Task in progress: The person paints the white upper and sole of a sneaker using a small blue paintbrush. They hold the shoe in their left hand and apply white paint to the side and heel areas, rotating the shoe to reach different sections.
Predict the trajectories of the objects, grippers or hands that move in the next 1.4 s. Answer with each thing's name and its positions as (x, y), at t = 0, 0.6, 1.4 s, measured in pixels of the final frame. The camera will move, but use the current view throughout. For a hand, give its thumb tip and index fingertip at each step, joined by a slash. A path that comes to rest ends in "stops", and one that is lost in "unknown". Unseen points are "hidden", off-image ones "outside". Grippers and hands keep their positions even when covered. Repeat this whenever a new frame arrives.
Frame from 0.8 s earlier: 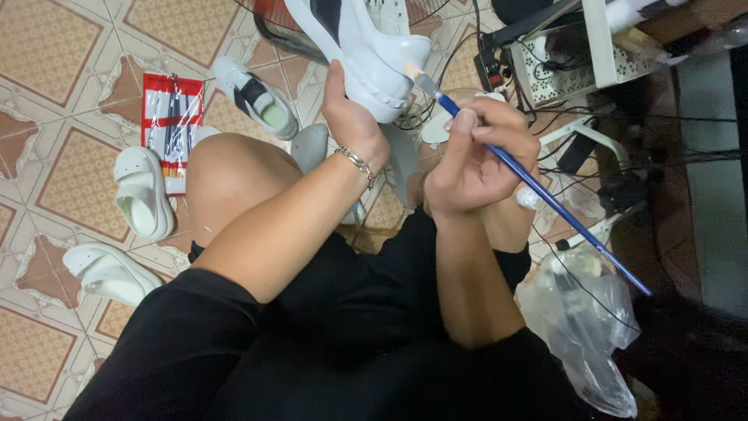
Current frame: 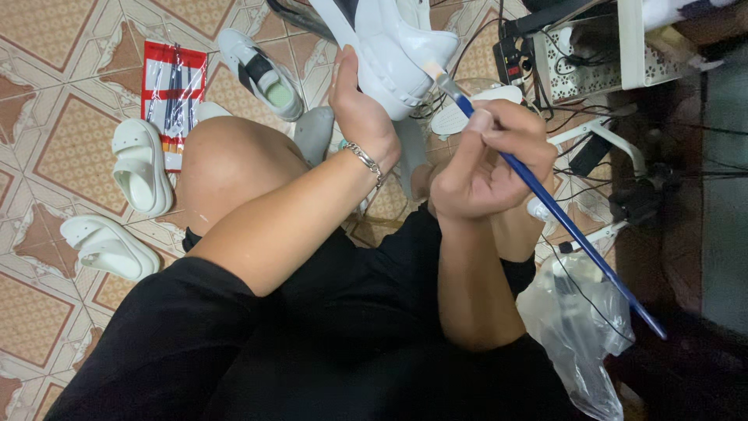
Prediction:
blue paintbrush: (542, 195) (521, 195) (536, 192)
right hand: (478, 118)/(489, 137) (460, 119)/(473, 137) (484, 120)/(491, 138)

